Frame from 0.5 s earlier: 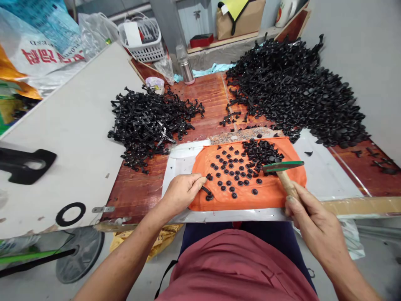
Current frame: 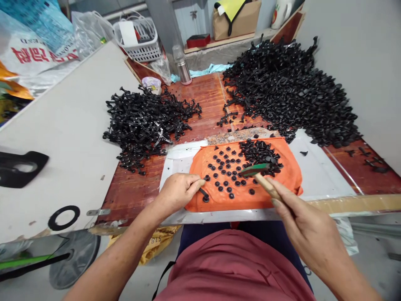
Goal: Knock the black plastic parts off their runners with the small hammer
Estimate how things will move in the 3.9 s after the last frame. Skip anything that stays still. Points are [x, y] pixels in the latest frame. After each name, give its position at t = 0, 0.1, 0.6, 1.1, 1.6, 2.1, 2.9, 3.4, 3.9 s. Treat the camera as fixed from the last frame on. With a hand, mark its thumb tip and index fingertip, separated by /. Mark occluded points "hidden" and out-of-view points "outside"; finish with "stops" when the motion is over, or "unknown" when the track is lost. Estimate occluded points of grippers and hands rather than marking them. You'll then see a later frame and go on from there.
small green-headed hammer with wooden handle: [266, 185] [248, 184] [226, 179] [220, 180] [227, 172] [220, 179] [246, 180] [205, 190] [197, 203]
black plastic branched runner with parts: [202, 192] [201, 191] [202, 192] [203, 191] [203, 192] [203, 192] [191, 189] [176, 212] [169, 257]
left hand: [202, 182]/[193, 194] [202, 180]/[191, 192] [202, 182]/[194, 195] [203, 182]/[194, 194] [203, 182]/[192, 194] [203, 183]/[192, 193] [197, 179]/[192, 196] [182, 204]/[177, 223] [180, 229]/[175, 253]
right hand: [275, 203]/[268, 179] [261, 202]/[252, 179] [241, 193]/[228, 173] [241, 194]/[224, 173] [241, 192]/[226, 168] [241, 193]/[222, 170] [251, 194]/[242, 186] [218, 199]/[217, 204] [213, 201]/[211, 204]

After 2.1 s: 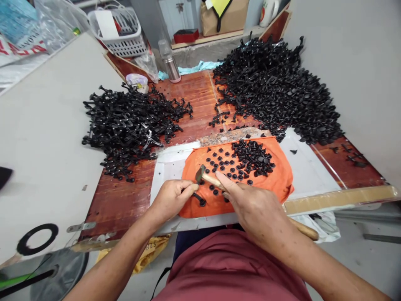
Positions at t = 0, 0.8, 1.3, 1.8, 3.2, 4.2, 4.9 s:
small green-headed hammer with wooden handle: [214, 182] [240, 183] [199, 195] [191, 208] [247, 192] [248, 193] [228, 188]
black plastic branched runner with parts: [197, 196] [184, 196] [169, 221] [164, 271] [210, 208] [206, 204] [206, 204]
left hand: [196, 187]/[185, 199] [190, 185]/[186, 202] [175, 212]/[170, 233] [174, 239]/[170, 264] [207, 195]/[202, 207] stops
right hand: [236, 196]/[216, 174] [246, 197]/[237, 188] [213, 203]/[212, 209] [208, 205]/[205, 208] [252, 207]/[246, 201] [251, 207]/[246, 204] [248, 205]/[230, 182]

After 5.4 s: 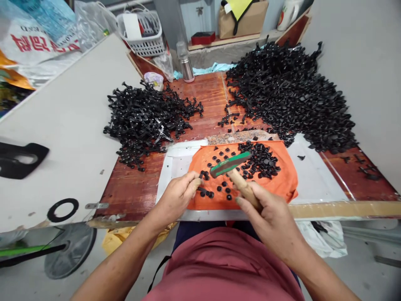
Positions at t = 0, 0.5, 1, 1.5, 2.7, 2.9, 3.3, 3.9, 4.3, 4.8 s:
small green-headed hammer with wooden handle: [239, 181] [210, 186] [219, 199] [235, 208] [234, 206] [223, 198] [217, 199] [218, 197] [219, 195] [225, 195]
black plastic branched runner with parts: [202, 186] [204, 220] [193, 205] [192, 213] [198, 211] [196, 209] [197, 211] [198, 210] [197, 210] [195, 207]
left hand: [201, 180]/[200, 190] [206, 217]/[203, 221] [190, 207]/[193, 192] [192, 193]/[192, 196] [201, 196]/[196, 194] [200, 195]/[196, 192] [200, 195]/[196, 193] [200, 194]/[196, 194] [199, 195]/[195, 193] [197, 193]/[194, 191]
right hand: [238, 199]/[236, 198] [207, 207]/[210, 207] [207, 219]/[214, 221] [240, 224]/[235, 221] [246, 223]/[235, 199] [238, 214]/[224, 190] [236, 212]/[221, 190] [239, 211]/[221, 188] [238, 211]/[222, 186] [239, 211]/[227, 185]

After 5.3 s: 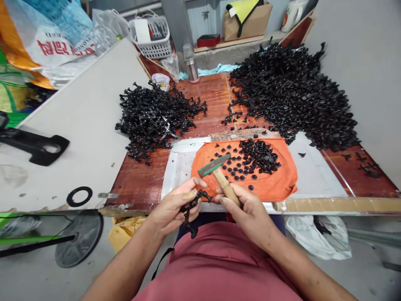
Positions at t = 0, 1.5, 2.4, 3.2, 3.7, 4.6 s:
small green-headed hammer with wooden handle: [223, 181] [221, 190] [278, 180] [293, 179] [289, 176] [262, 179]
black plastic branched runner with parts: [191, 207] [214, 222] [193, 181] [197, 180] [200, 175] [201, 177]
left hand: [199, 191]/[204, 188] [213, 206]/[216, 193] [204, 171]/[198, 174] [208, 169]/[202, 173] stops
right hand: [223, 197]/[221, 202] [219, 210]/[217, 204] [266, 192]/[265, 184] [277, 187]/[279, 184] [284, 190]/[278, 190] [265, 193]/[260, 173]

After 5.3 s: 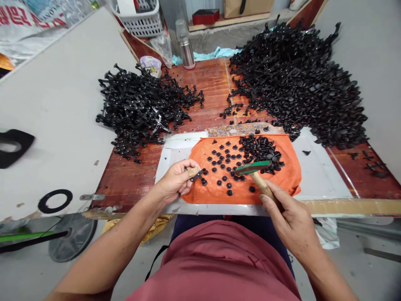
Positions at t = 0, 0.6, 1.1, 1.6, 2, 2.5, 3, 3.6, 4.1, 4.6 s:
small green-headed hammer with wooden handle: [260, 182] [258, 182] [234, 176] [254, 182] [287, 182] [288, 179] [284, 180] [225, 172] [220, 171] [237, 162]
right hand: [263, 198]/[259, 179] [262, 199]/[256, 178] [246, 191]/[239, 173] [262, 200]/[255, 178] [286, 197]/[283, 181] [287, 195]/[282, 181] [285, 195]/[281, 179] [242, 189]/[230, 166] [238, 187]/[224, 163] [246, 181]/[239, 154]

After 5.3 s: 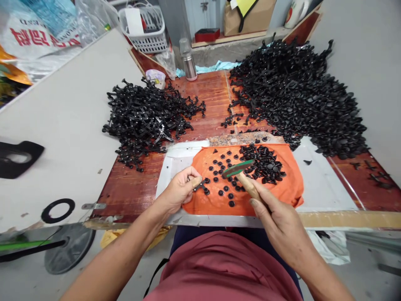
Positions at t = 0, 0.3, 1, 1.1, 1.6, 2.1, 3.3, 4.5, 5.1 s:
small green-headed hammer with wooden handle: [247, 183] [235, 183] [229, 178] [219, 184] [223, 180] [241, 172] [217, 178] [242, 204] [199, 199]
black plastic branched runner with parts: [200, 186] [200, 185] [200, 185] [199, 186] [201, 186] [196, 186] [156, 236] [194, 209] [168, 206]
left hand: [205, 177]/[197, 181] [206, 177]/[197, 181] [207, 176]/[198, 181] [207, 176]/[198, 181] [207, 177]/[198, 182] [199, 178]/[193, 182] [152, 223]/[162, 228] [196, 202]/[193, 204] [167, 201]/[165, 201]
right hand: [254, 201]/[246, 177] [248, 198]/[235, 175] [243, 197]/[229, 171] [243, 199]/[225, 175] [242, 198]/[224, 173] [249, 189]/[237, 171] [217, 195]/[220, 201] [246, 214]/[245, 220] [214, 200]/[216, 206]

